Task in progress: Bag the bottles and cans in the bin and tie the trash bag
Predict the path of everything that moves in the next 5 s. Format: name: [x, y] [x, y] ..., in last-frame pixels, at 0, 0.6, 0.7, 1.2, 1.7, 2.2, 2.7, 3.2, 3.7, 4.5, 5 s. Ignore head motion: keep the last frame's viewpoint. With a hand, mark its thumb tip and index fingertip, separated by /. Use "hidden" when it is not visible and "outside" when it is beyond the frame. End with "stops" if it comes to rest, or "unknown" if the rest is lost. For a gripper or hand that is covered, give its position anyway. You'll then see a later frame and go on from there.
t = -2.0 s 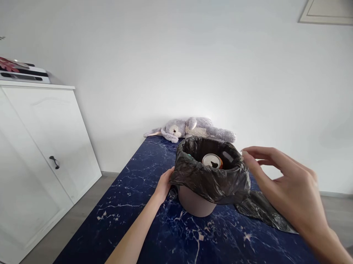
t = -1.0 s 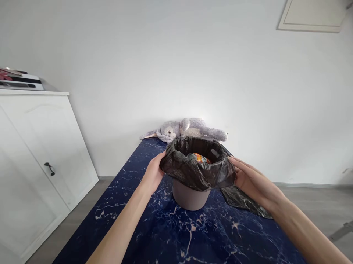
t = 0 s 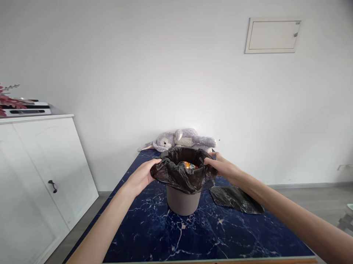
black trash bag filled with bottles and cans: [184, 170] [191, 175] [192, 176] [191, 173] [192, 171] [191, 169] [190, 168] [184, 178] [185, 175] [188, 185] [191, 185]
left hand: [163, 160]/[166, 162] [167, 165]/[168, 168] [166, 163]/[167, 167] [159, 163]/[157, 165] [143, 159]/[143, 158] [143, 156]/[142, 155] [151, 158]/[149, 157] [138, 157]/[128, 155] [145, 157]/[138, 153] [133, 171]/[125, 167] [128, 206]/[126, 195]
right hand: [202, 163]/[206, 155] [212, 163]/[217, 158] [215, 162]/[220, 158] [221, 157]/[222, 155] [236, 155]/[233, 154] [230, 161]/[230, 162] [219, 155]/[228, 160] [249, 148]/[252, 156] [215, 162]/[219, 154] [262, 179]/[261, 176] [262, 202]/[257, 196]

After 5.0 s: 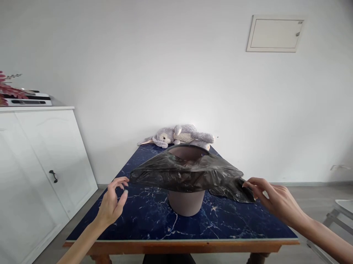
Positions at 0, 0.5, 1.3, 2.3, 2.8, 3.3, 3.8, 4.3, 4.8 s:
black trash bag filled with bottles and cans: [186, 173] [185, 172] [191, 151] [180, 155] [184, 149] [190, 154] [190, 161] [188, 157] [186, 158]
left hand: [127, 190]/[125, 181] [165, 182]/[162, 179] [161, 132]/[166, 134] [175, 129]/[174, 135] [188, 139]/[188, 138] [189, 156]/[172, 141] [182, 157]/[187, 158] [182, 147]/[183, 148] [183, 148]/[185, 146]
right hand: [251, 188]/[247, 183] [213, 184]/[211, 174] [227, 130]/[220, 136] [186, 146]/[188, 156] [179, 161]/[182, 157] unknown

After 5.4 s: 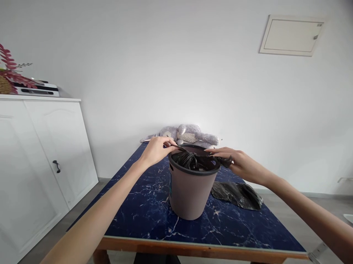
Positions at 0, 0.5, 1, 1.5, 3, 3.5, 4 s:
black trash bag filled with bottles and cans: [193, 160] [195, 159] [194, 161] [192, 160] [197, 147] [217, 157] [230, 164]
left hand: [179, 147]/[179, 148] [188, 138]/[185, 142] [180, 148]/[176, 151] [163, 149]/[163, 143] [147, 185]/[148, 187] stops
right hand: [225, 160]/[206, 156] [207, 139]/[204, 150] [208, 153]/[214, 164] [199, 158]/[204, 146] [199, 128]/[202, 130] unknown

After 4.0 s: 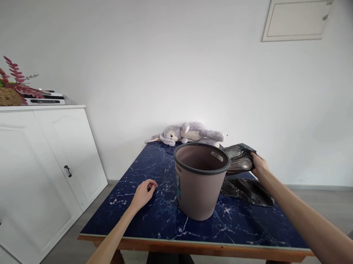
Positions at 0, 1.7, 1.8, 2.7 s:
black trash bag filled with bottles and cans: [237, 159] [221, 150] stops
mauve plastic waste bin: [200, 182] [195, 167] [192, 166] [183, 156]
left hand: [155, 185]/[156, 187] [169, 168]/[176, 166] [168, 168]/[174, 165] [177, 194]/[175, 184]
right hand: [250, 150]/[249, 151] [201, 192]/[205, 175] [200, 188]/[204, 171] [220, 205]/[217, 188]

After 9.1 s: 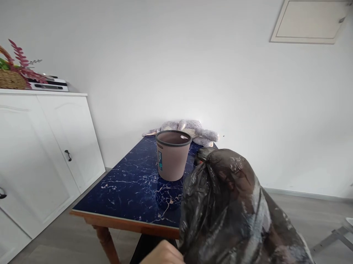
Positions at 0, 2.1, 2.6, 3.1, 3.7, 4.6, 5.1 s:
mauve plastic waste bin: [173, 155] [173, 155] [173, 155] [173, 155] [175, 186] [171, 199] [175, 199]
empty black trash bag: hidden [177, 129] [175, 116] [175, 141] [183, 170] [196, 184] [190, 175]

